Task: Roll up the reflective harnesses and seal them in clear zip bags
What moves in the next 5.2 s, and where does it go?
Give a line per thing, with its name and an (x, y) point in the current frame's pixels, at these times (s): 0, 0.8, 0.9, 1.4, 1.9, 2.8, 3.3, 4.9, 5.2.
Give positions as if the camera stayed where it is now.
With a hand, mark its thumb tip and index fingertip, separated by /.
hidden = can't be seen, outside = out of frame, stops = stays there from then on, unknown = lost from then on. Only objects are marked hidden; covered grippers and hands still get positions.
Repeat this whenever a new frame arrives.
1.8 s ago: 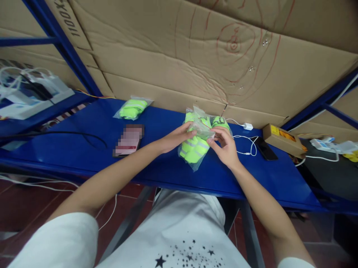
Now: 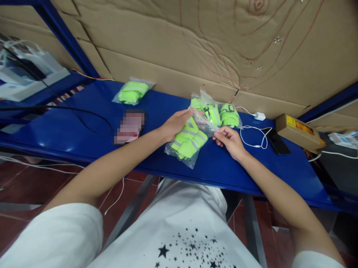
clear zip bag with neon harness: (190, 140) (195, 143) (195, 143) (196, 150) (196, 155) (198, 161) (197, 167) (177, 100) (177, 103)
left hand: (198, 108)/(203, 115) (200, 108)/(206, 115) (202, 109)/(207, 116) (206, 115)/(212, 121) (210, 121)/(215, 128) (217, 143)/(220, 134) (219, 153)/(221, 146) (175, 96)/(165, 86) (185, 112)/(176, 93)
right hand: (214, 133)/(218, 137) (218, 132)/(220, 134) (218, 132)/(220, 134) (217, 135)/(220, 137) (214, 140)/(218, 141) (213, 141)/(218, 145) (212, 143)/(216, 147) (222, 127)/(217, 131) (216, 133)/(212, 136)

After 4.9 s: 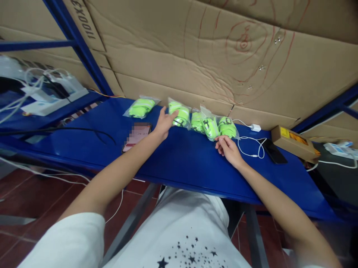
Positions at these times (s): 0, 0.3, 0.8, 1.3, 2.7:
clear zip bag with neon harness: (210, 126) (210, 126) (210, 126) (210, 126) (209, 137)
left hand: (178, 111)/(170, 103) (187, 124)/(179, 108) (204, 147)/(211, 135) (204, 154)/(208, 151) (207, 145)/(205, 146)
right hand: (220, 138)/(216, 141) (215, 143)/(212, 146) (208, 151)/(206, 153) (210, 148)/(210, 147) (206, 147)/(208, 147)

